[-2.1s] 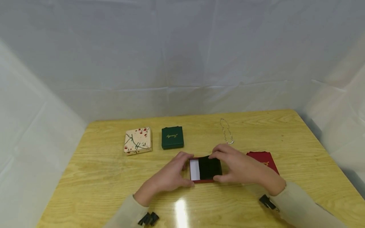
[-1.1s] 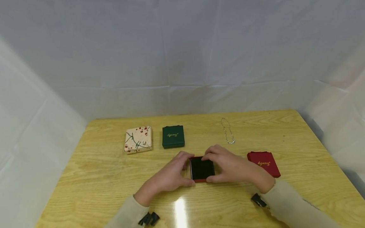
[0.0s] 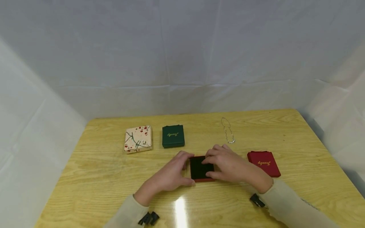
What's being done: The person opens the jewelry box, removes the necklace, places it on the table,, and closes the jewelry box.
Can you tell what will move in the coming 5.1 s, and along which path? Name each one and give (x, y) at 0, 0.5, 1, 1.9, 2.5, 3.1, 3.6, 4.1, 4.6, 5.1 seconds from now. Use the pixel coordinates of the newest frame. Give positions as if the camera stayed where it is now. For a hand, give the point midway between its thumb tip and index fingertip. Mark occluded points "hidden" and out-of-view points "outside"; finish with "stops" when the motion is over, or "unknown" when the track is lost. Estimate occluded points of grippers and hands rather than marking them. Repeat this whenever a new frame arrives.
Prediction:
red jewelry box base: (202, 170) (202, 170) (202, 170) (202, 170) (202, 170) (202, 169) (203, 170) (202, 170) (201, 179) (200, 181)
red jewelry box lid with gold lettering: (264, 163) (264, 163) (264, 163) (262, 163) (262, 164) (251, 158) (235, 158) (220, 159) (207, 164) (202, 167)
right hand: (199, 168) (200, 169) (206, 163) (246, 161) (252, 163) (241, 158) (225, 157) (211, 158) (200, 162) (195, 165)

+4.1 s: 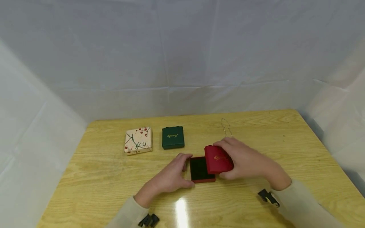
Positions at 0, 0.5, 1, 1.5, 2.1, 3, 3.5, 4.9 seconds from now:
red jewelry box base: (202, 171) (201, 180) (199, 181) hidden hidden hidden hidden hidden
red jewelry box lid with gold lettering: (219, 159) (206, 164) (201, 167) (201, 168) (201, 168) (201, 168) (202, 169) (204, 166)
right hand: (210, 159) (199, 162) (195, 165) (194, 167) (198, 166) (202, 167) (201, 168) (202, 164)

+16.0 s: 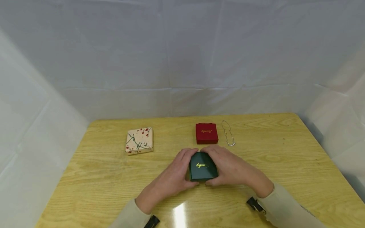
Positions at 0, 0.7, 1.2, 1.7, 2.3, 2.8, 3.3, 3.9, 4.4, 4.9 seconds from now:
green jewelry box lid with gold lettering: (203, 166) (204, 166) (204, 167) (204, 167) (211, 164) (219, 163) (224, 162) (239, 163) (253, 165) (263, 170)
green jewelry box base: hidden hidden (201, 182) (200, 181) (192, 170) (198, 171) (199, 173) (198, 175) stops
thin silver necklace with small beads: hidden hidden hidden hidden (192, 164) (197, 170) (198, 173) (198, 174) stops
left hand: (194, 164) (193, 165) (193, 165) (192, 165) (189, 165) (190, 166) (190, 169) (189, 171) (189, 173) (189, 175)
right hand: (198, 165) (198, 166) (199, 166) (199, 165) (204, 164) (211, 163) (217, 163) (230, 162) (244, 165) (255, 169)

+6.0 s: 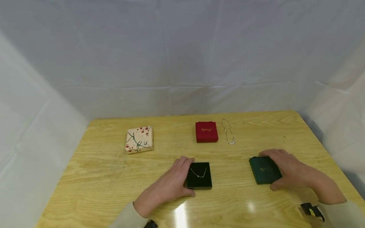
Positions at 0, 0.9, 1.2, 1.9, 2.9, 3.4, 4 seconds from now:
right hand: (256, 168) (215, 161) (205, 164) (202, 168) (202, 166) (201, 167) (199, 164)

